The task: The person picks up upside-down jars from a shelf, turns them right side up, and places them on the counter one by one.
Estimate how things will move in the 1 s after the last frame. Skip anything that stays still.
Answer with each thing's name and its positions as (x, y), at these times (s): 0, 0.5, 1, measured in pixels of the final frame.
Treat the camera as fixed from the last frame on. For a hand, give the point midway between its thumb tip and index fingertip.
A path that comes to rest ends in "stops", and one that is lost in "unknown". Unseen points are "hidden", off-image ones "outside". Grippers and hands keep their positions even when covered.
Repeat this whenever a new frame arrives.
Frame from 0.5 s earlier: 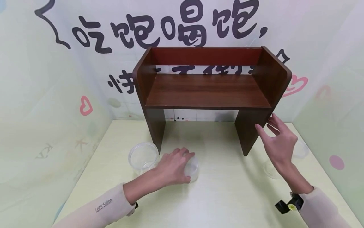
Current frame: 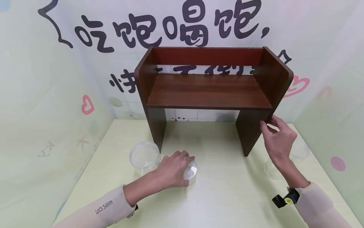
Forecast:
left hand: (186, 169) (185, 170) (185, 162)

